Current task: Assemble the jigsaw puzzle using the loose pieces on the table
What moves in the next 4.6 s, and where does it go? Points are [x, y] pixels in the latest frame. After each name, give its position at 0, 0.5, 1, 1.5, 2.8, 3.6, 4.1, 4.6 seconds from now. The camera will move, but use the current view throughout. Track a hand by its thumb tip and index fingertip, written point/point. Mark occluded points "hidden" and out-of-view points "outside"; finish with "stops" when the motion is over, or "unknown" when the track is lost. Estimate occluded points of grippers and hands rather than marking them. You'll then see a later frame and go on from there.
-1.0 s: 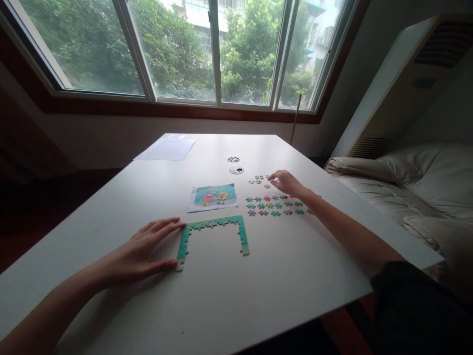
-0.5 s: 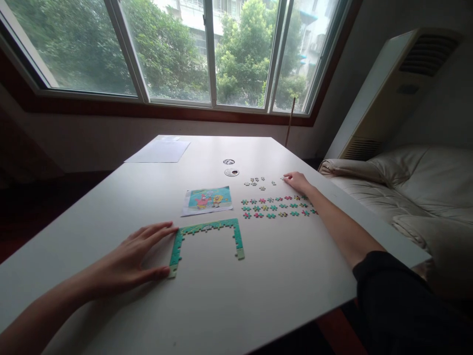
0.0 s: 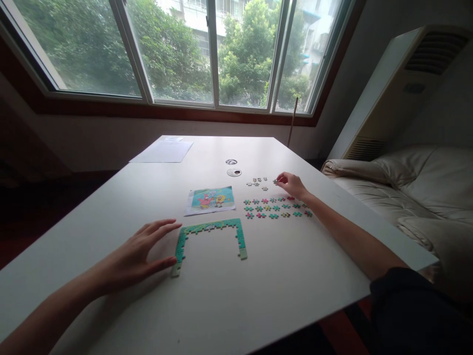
light green edge puzzle piece: [278, 179] [231, 240] [230, 238] [230, 240] [232, 242] [194, 263] [185, 267] [185, 269]
left hand: [173, 256]/[182, 226] [227, 246]/[225, 253] [228, 240]/[226, 247] [228, 241]/[227, 247] [230, 243]/[226, 254] [171, 263]/[181, 235] [176, 265]/[183, 235] [180, 265]/[183, 234]
right hand: [275, 184]/[276, 183] [232, 245]/[233, 237] [232, 250]/[231, 232] [232, 250]/[231, 235] [234, 251]/[233, 237] [199, 271]/[200, 257] [186, 277]/[191, 264] [191, 285]/[192, 271]

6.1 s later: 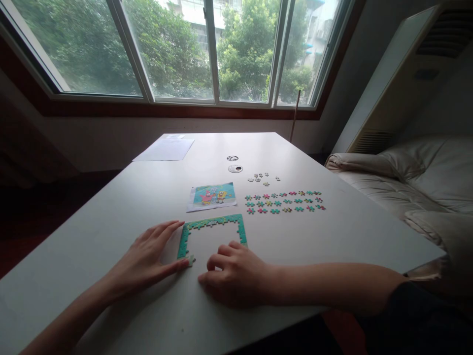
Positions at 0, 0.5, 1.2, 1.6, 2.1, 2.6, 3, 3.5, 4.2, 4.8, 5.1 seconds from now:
light green edge puzzle piece: [189, 260] [189, 260] [189, 260] [188, 262] [188, 261] [202, 253] stops
narrow green edge puzzle piece: [278, 178] [278, 178] [278, 178] [278, 178] [278, 178] [278, 178] [278, 178] [278, 177] [233, 216] [222, 248] [222, 248]
left hand: [183, 259]/[184, 223] [177, 255]/[180, 221] [178, 258]/[180, 222] [181, 258]/[181, 222] [178, 259]/[181, 224] [176, 253]/[180, 222] [176, 252]/[180, 222] [181, 229]/[185, 214] [187, 243]/[197, 239] [194, 254]/[203, 258] [193, 255]/[202, 261]
right hand: [207, 287]/[208, 284] [208, 287]/[208, 282] [203, 278]/[202, 274] [188, 269]/[191, 260] [194, 261]/[193, 260] [203, 252]/[205, 249] [260, 188]/[257, 189] [278, 179]/[275, 176] [233, 214]/[234, 214] [228, 222]/[229, 222] [252, 180]/[251, 179]

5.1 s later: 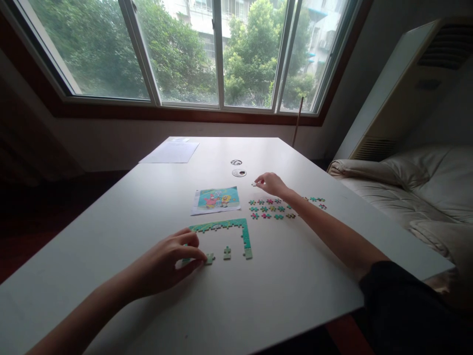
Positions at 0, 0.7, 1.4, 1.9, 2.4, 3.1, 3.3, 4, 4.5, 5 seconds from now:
pale green knobbed puzzle piece: [254, 184] [233, 240] [231, 275] stops
green and yellow puzzle piece: [270, 190] [270, 190] [270, 190] [270, 189] [246, 275] stops
left hand: [199, 260]/[207, 266] [199, 263]/[211, 263] [200, 263]/[211, 264] [200, 263]/[212, 264] [199, 263]/[210, 261] [177, 237]/[187, 237] [175, 242]/[186, 239] [187, 261]/[201, 259] [197, 262]/[216, 253] [181, 256]/[191, 231]
right hand: [256, 185]/[255, 184] [235, 238]/[235, 236] [265, 192]/[263, 191] [269, 192]/[269, 191] [251, 276]/[249, 273] [254, 280]/[253, 276] [252, 279]/[252, 275] [254, 274]/[252, 274] [247, 260]/[246, 260] [231, 261]/[229, 250]

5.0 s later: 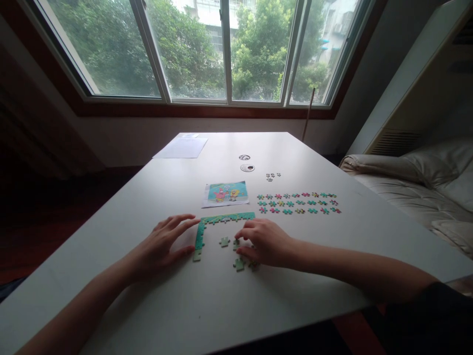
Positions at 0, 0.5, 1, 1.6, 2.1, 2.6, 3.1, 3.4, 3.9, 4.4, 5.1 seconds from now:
narrow green edge puzzle piece: [236, 245] [237, 245] [236, 244] [210, 248] [248, 247] stops
left hand: [191, 245]/[201, 222] [193, 252]/[201, 221] [193, 252]/[202, 221] [193, 252]/[202, 222] [200, 256]/[211, 228] [235, 271]/[248, 254] [240, 269]/[255, 252] [242, 270]/[257, 252] [240, 266]/[258, 254] [201, 245]/[212, 222] [191, 252]/[199, 222]
right hand: [239, 251]/[236, 241] [239, 253]/[237, 242] [238, 251]/[237, 244] [214, 254]/[215, 244] [251, 253]/[251, 245] [253, 252]/[253, 246] [258, 247]/[258, 248] stops

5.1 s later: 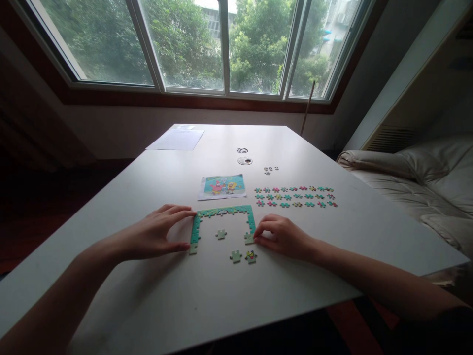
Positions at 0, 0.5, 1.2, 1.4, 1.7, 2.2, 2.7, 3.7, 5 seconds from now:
light green edge puzzle piece: [221, 235] [221, 235] [221, 235] [221, 235] [221, 235] [218, 236] [213, 237] [202, 246] [200, 247]
left hand: [187, 244]/[196, 215] [188, 246]/[198, 214] [189, 246]/[197, 213] [188, 246]/[196, 212] [188, 247]/[195, 213] [190, 247]/[195, 213] [190, 247]/[196, 214] [190, 248]/[197, 214] [198, 244]/[200, 208]
right hand: [257, 240]/[256, 242] [257, 240]/[256, 241] [254, 234]/[253, 235] [247, 230]/[245, 232] [230, 233]/[226, 230] [222, 237]/[220, 235] [218, 238]/[214, 235] [201, 247]/[201, 246] [255, 267]/[252, 258]

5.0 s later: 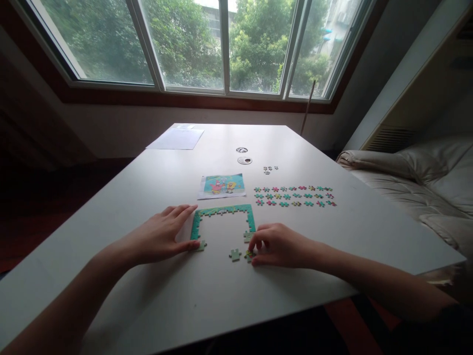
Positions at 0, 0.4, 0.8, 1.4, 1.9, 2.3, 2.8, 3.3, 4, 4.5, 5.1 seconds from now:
green multicolored puzzle piece: [265, 168] [265, 168] [265, 168] [265, 168] [264, 166] [247, 168] [217, 214] [216, 216] [216, 236] [211, 243] [211, 246]
left hand: [198, 243]/[200, 207] [198, 242]/[200, 207] [196, 241]/[198, 206] [195, 238]/[197, 206] [194, 239]/[197, 206] [198, 225]/[200, 205] [220, 221]/[221, 222] [217, 218]/[217, 222] [197, 239]/[195, 207] [200, 241]/[194, 207] [202, 241]/[194, 207]
right hand: [254, 265]/[251, 256] [254, 264]/[252, 256] [255, 254]/[254, 243] [270, 166]/[270, 167] [263, 166]/[265, 166] [249, 170]/[251, 169] [221, 225]/[225, 214] [220, 228]/[221, 215] [218, 247]/[221, 234] [211, 257]/[215, 241] [212, 249]/[210, 244]

